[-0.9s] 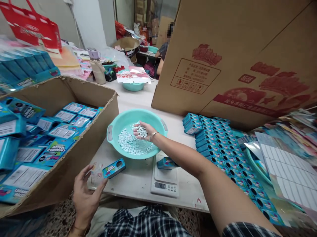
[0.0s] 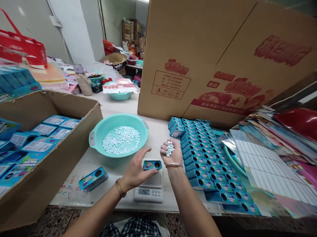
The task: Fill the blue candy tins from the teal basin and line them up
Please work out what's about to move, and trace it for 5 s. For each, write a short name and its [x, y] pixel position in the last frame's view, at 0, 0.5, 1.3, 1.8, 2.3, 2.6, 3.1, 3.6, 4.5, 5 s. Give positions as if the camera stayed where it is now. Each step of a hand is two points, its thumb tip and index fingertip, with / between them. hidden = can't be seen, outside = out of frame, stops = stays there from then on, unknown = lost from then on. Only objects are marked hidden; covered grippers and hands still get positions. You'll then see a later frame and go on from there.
blue candy tin: [152, 166] [157, 164] [155, 165] [152, 165] [153, 165] [152, 165] [167, 158] [162, 157] [151, 164] [151, 164]
handful of pale candies: [169, 149] [165, 156] [170, 154] [188, 158] [182, 158] [175, 159] [166, 162] [166, 162] [181, 163] [178, 161]
left hand: [155, 169]/[151, 148] [158, 169]/[162, 159] [159, 171]/[160, 161] [135, 164]/[134, 155] [149, 165]/[152, 160] [153, 172]/[151, 160] [162, 161]/[168, 158] [161, 160]/[165, 157] [126, 169]/[124, 161] [131, 174]/[130, 166]
right hand: [171, 139]/[170, 141] [171, 146]/[169, 149] [172, 147]/[170, 150] [189, 152]/[189, 155] [184, 152]/[184, 155] unknown

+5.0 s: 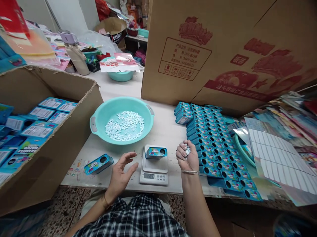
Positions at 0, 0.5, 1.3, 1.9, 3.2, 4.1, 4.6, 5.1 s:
handful of pale candies: [187, 151] [175, 145] [175, 146] [193, 148] [194, 151] [193, 155] [193, 157] [190, 157]
left hand: [136, 163]/[135, 155] [150, 159]/[146, 144] [153, 160]/[150, 145] [146, 154]/[148, 146] [163, 141]/[161, 138] [160, 149]/[162, 146] [142, 146]/[144, 142] [154, 158]/[156, 140]
right hand: [187, 141]/[186, 143] [177, 133]/[176, 136] [178, 134]/[177, 137] [195, 138]/[196, 142] [196, 142]/[194, 145] [167, 150]/[165, 150] [190, 147]/[188, 149] [186, 144]/[184, 147]

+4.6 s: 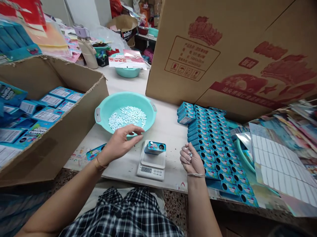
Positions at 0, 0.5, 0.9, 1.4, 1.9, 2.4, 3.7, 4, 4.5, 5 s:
blue candy tin: [155, 147] [156, 148] [157, 147] [162, 143] [187, 122] stops
blue candy tin: [96, 152] [96, 152] [96, 152] [96, 152] [96, 152] [96, 152] [96, 152] [96, 152] [160, 149] [160, 148]
handful of pale candies: [191, 155] [188, 154] [191, 158] [195, 164] [193, 166] [187, 155] [186, 145] [183, 142] [174, 141] [172, 142]
left hand: [142, 137]/[144, 134] [153, 151]/[156, 134] [154, 152]/[160, 146] [171, 137]/[172, 134] [193, 115]/[188, 116] [122, 144]/[110, 124] [125, 157]/[122, 143] [143, 158]/[143, 140] [162, 154]/[164, 143] [163, 153]/[164, 145]
right hand: [189, 144]/[187, 147] [185, 141]/[183, 144] [190, 147]/[187, 149] [195, 152]/[190, 154] [194, 155]/[188, 158] [186, 147]/[185, 149] [189, 136]/[189, 140] [187, 132]/[186, 136] [181, 128]/[176, 134] [178, 130]/[173, 136]

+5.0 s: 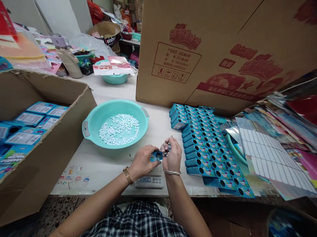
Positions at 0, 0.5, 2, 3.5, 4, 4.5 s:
handful of pale candies: [167, 149] [192, 146] [186, 159] hidden [127, 123] [118, 127]
left hand: [160, 161]/[160, 152] [138, 159]/[136, 146] [180, 146]/[180, 138] [146, 108]/[138, 88] outside unknown
right hand: [171, 136]/[168, 143] [193, 138]/[192, 143] [188, 149]/[190, 152] unknown

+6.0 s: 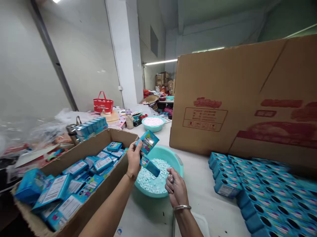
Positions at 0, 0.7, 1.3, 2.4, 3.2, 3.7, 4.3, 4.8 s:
pair of blue candy tins: [148, 151] [155, 171] [148, 176] [138, 158] [138, 165] [141, 158] [141, 159] [130, 174]
left hand: [141, 141]/[142, 143] [154, 161]/[151, 160] [146, 160]/[144, 158] [139, 156]/[134, 153] [141, 163]/[134, 157] [146, 160]/[134, 150] [146, 162]/[133, 152] [134, 172]/[122, 166]
right hand: [170, 167]/[166, 170] [157, 177]/[157, 173] [156, 177]/[158, 180] [157, 161]/[156, 162] [154, 177]/[153, 178] unknown

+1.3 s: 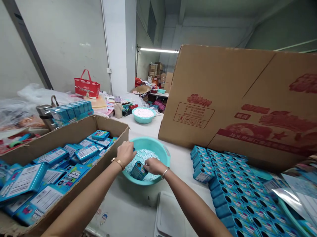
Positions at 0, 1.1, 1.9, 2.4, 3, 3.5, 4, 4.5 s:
pair of blue candy tins: [137, 166] [129, 149] [128, 155] [132, 149] [133, 149] [119, 164] [132, 165] [130, 163]
left hand: [136, 150]/[134, 149] [130, 147]/[124, 143] [131, 153]/[124, 148] [137, 150]/[125, 140] [138, 153]/[125, 142] [124, 163]/[111, 156] [132, 172]/[130, 157] [130, 169]/[128, 154]
right hand: [145, 167]/[147, 169] [146, 151]/[145, 152] [142, 167]/[142, 168] unknown

